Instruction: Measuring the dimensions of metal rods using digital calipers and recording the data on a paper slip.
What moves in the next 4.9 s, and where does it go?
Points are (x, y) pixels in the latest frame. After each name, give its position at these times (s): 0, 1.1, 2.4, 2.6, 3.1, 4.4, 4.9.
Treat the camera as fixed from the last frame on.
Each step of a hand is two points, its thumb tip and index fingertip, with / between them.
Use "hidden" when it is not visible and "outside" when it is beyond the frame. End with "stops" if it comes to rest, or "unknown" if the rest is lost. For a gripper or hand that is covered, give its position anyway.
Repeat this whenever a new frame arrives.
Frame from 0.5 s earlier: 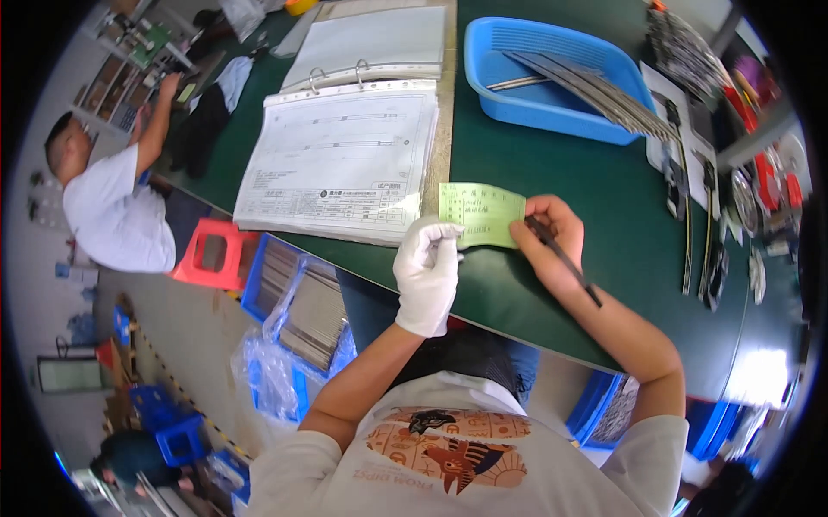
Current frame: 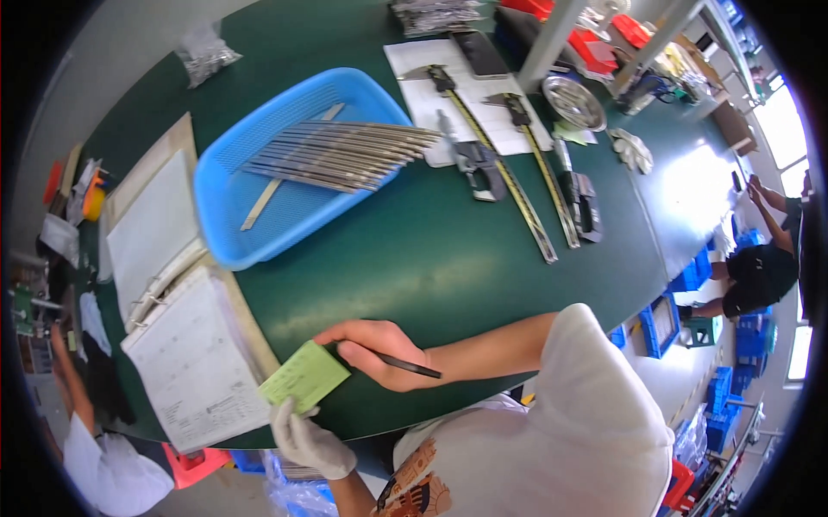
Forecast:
green paper slip: (305, 377) (296, 361) (346, 444) (353, 436) hidden hidden hidden
bunch of metal rods: hidden hidden hidden hidden hidden (317, 439) (291, 452)
left hand: (294, 414)/(291, 399) (305, 402)/(290, 389) (347, 451)/(349, 450) (355, 445)/(361, 448) (344, 449)/(355, 458) (319, 436)/(317, 432) (276, 499)/(270, 489)
right hand: (352, 351)/(333, 335) (643, 102)/(661, 77) (309, 425)/(291, 413) (311, 429)/(293, 413) (300, 449)/(290, 432) (314, 446)/(299, 433) (301, 455)/(289, 452)

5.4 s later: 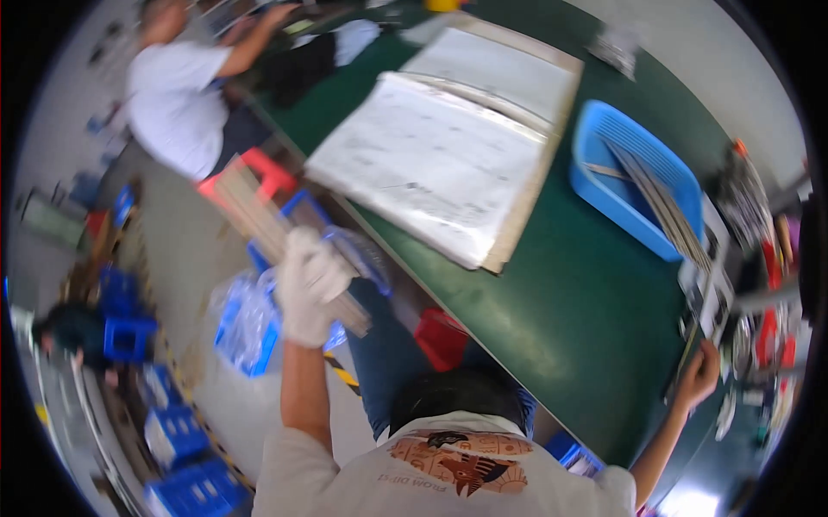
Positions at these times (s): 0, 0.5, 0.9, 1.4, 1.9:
bunch of metal rods: (287, 246) (475, 185) (429, 205) (559, 230) (557, 201)
left hand: (295, 234)/(300, 256) (507, 199)/(507, 211) (447, 180)/(449, 184) (588, 190)/(591, 200) (573, 153)/(579, 163)
right hand: (701, 352)/(703, 344) (670, 340)/(672, 332) (673, 336)/(679, 325) (642, 336)/(646, 323) (665, 323)/(677, 303)

